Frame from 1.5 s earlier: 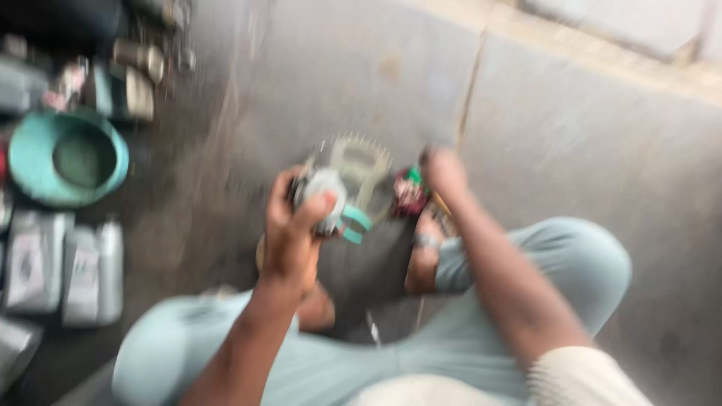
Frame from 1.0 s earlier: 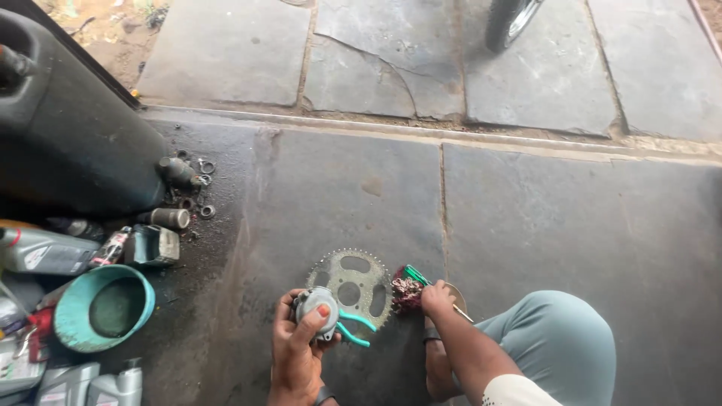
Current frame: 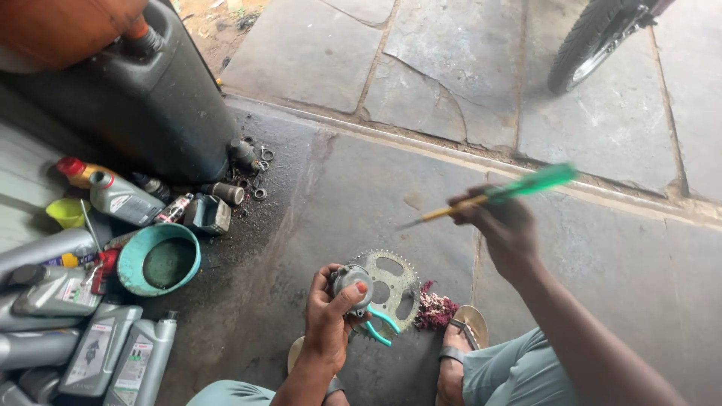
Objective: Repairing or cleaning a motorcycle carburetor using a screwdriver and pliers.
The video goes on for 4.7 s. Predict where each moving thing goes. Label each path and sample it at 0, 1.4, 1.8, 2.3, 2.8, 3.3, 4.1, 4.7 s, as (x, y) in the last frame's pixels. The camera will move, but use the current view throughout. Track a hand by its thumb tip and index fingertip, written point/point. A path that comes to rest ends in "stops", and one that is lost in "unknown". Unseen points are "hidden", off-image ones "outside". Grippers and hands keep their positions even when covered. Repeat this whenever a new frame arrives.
grey metal carburetor: (351, 289) (363, 290) (353, 285) (354, 277) (374, 290) stops
green-handled screwdriver with yellow shaft: (493, 196) (423, 260) (464, 237) (485, 227) (482, 220) (450, 232) (498, 252) (489, 257)
left hand: (360, 286)/(346, 269) (373, 295)/(356, 266) (366, 292)/(346, 263) (372, 286)/(347, 257) (378, 298)/(375, 268) (373, 301)/(368, 261) (378, 301)/(362, 262) (381, 299)/(364, 262)
right hand: (461, 212)/(459, 199) (414, 282)/(402, 275) (454, 256)/(443, 242) (458, 236)/(473, 217) (457, 228)/(483, 201) (433, 261)/(440, 229) (474, 246)/(497, 231) (455, 256)/(486, 241)

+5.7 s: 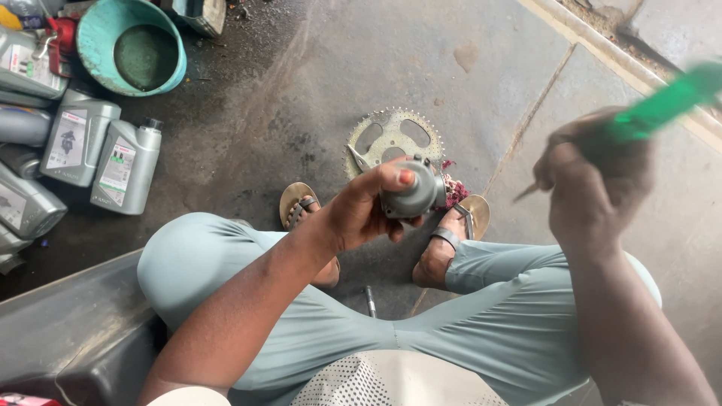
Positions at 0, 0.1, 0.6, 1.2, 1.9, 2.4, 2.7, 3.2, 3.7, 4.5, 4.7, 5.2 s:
grey metal carburetor: (411, 188) (416, 199) (422, 208) (420, 214) (420, 212) (403, 181) (411, 186) (390, 164) stops
green-handled screwdriver with yellow shaft: (615, 131) (556, 136) (477, 173) (454, 170) (462, 167) (556, 137) (622, 111) (594, 161) (578, 172) (574, 171) (577, 167) (573, 178)
left hand: (406, 174)/(429, 183) (409, 188)/(437, 188) (421, 205)/(441, 184) (427, 212)/(439, 196) (425, 211)/(436, 190) (408, 167)/(415, 167) (427, 203)/(416, 158) (417, 180)/(383, 136) (420, 186)/(387, 136) stops
right hand: (570, 144)/(594, 125) (521, 163)/(526, 147) (452, 191)/(463, 170) (445, 202)/(462, 177) (447, 196)/(466, 178) (530, 154)/(536, 135) (611, 123)/(662, 80) (565, 152)/(610, 133) (544, 166)/(589, 146) (542, 166)/(584, 145) (541, 163)/(591, 141) (508, 176)/(554, 148)

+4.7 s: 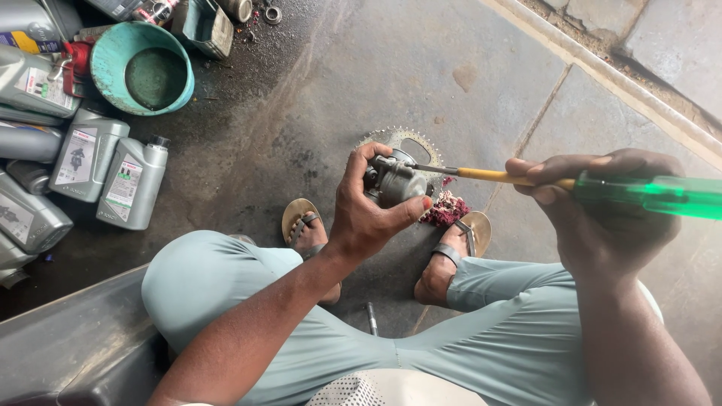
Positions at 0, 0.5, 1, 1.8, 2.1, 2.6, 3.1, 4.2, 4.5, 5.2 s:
grey metal carburetor: (396, 183) (396, 182) (411, 199) (422, 221) stops
green-handled screwdriver with yellow shaft: (578, 186) (575, 197) (579, 183) (568, 164) (552, 158) (541, 173) (563, 179) (550, 151) (543, 188) (552, 165)
left hand: (426, 202)/(390, 152) (427, 204)/(388, 153) (428, 208)/(413, 176) (431, 225)/(427, 198) (432, 226)/(426, 198) (432, 225)/(428, 199) (432, 225)/(428, 194) (436, 232)/(430, 201) (435, 232)/(429, 199) (436, 238)/(431, 200)
right hand: (543, 181)/(590, 161) (510, 194)/(556, 167) (513, 182)/(543, 166) (484, 198)/(501, 158) (479, 200)/(496, 167) (474, 197)/(477, 178) (474, 206)/(476, 162) (475, 201)/(476, 165) (475, 206)/(481, 170) (467, 213)/(468, 193)

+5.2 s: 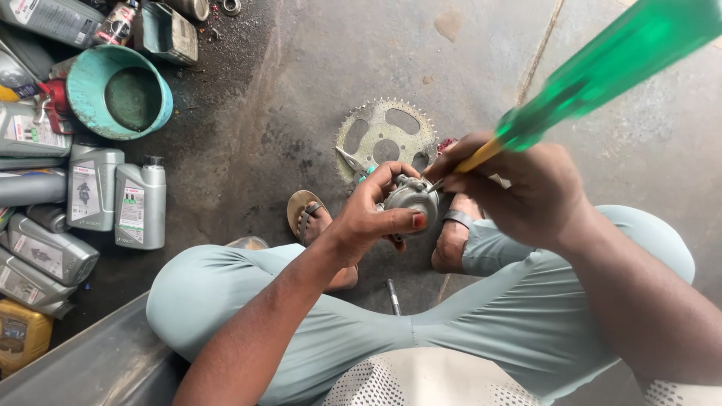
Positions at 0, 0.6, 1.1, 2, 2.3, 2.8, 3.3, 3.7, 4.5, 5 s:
grey metal carburetor: (410, 205) (409, 204) (408, 204) (405, 201) (406, 202) (406, 203) (408, 202) (404, 200) (407, 198) (392, 176)
green-handled screwdriver with yellow shaft: (530, 121) (555, 131) (560, 127) (552, 170) (565, 118) (556, 151) (553, 172) (531, 174) (590, 112) (560, 103)
left hand: (419, 219)/(418, 176) (419, 218)/(415, 173) (418, 216)/(415, 172) (415, 212)/(412, 172) (416, 214)/(414, 174) (417, 215)/(413, 172) (417, 216)/(415, 173) (414, 212)/(413, 172) (414, 208)/(417, 171) (394, 177)/(390, 149)
right hand: (447, 188)/(441, 168) (456, 178)/(472, 146) (459, 176)/(478, 143) (457, 184)/(470, 159) (463, 170)/(472, 134) (457, 182)/(461, 157) (449, 193)/(454, 173) (442, 189)/(440, 167) (466, 174)/(463, 148) (490, 175)/(489, 140)

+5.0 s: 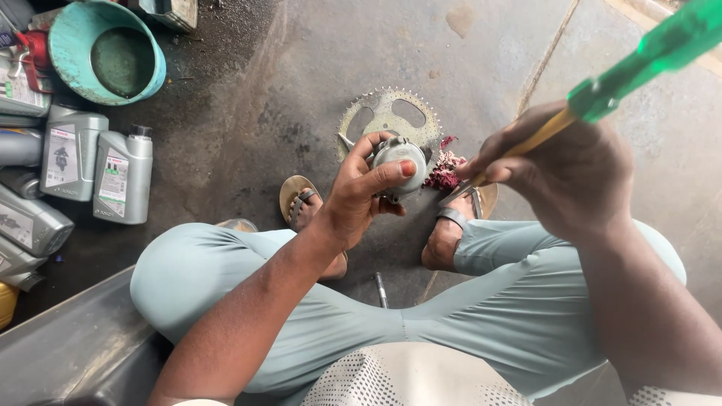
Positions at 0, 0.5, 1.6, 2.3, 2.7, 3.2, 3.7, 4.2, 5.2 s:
grey metal carburetor: (398, 166) (410, 184) (406, 183) (404, 179) (404, 178) (406, 180) (405, 179) (402, 177) (392, 168)
green-handled screwdriver with yellow shaft: (587, 101) (600, 105) (587, 171) (582, 178) (578, 176) (581, 168) (579, 168) (579, 181) (572, 200)
left hand: (404, 167)/(397, 139) (424, 209)/(417, 148) (425, 203)/(409, 150) (422, 197)/(406, 146) (422, 198)/(406, 147) (423, 199)/(409, 149) (421, 197)/(407, 148) (419, 190)/(403, 144) (402, 169)/(396, 145)
right hand: (507, 169)/(509, 134) (520, 134)/(532, 100) (491, 176)/(501, 164) (485, 178)/(497, 165) (484, 178)/(494, 164) (483, 174)/(500, 157) (475, 181)/(492, 159) (469, 175)/(488, 144) (473, 159)/(497, 140)

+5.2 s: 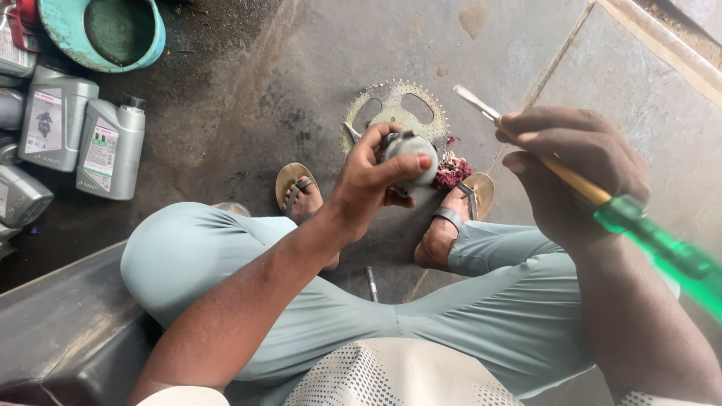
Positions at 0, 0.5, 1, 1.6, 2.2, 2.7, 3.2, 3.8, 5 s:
grey metal carburetor: (408, 160) (407, 159) (404, 148) (412, 161) (427, 137) (313, 91) (264, 74) stops
green-handled screwdriver with yellow shaft: (604, 203) (593, 215) (577, 154) (511, 145) (463, 159) (491, 142) (370, 202) (365, 204) (363, 203)
left hand: (423, 161)/(412, 137) (414, 156)/(409, 136) (437, 186)/(392, 96) (443, 207)/(388, 132) (421, 183)/(404, 92) (272, 62)/(328, 65) (169, 43)/(281, 41) (188, 51)/(271, 45) (183, 48)/(269, 41)
right hand: (502, 154)/(531, 137) (486, 169)/(516, 143) (525, 121)/(543, 107) (509, 133)/(482, 116) (433, 181)/(439, 137) (494, 136)/(489, 114) (395, 246)/(378, 196) (385, 242)/(373, 195) (388, 236)/(369, 192)

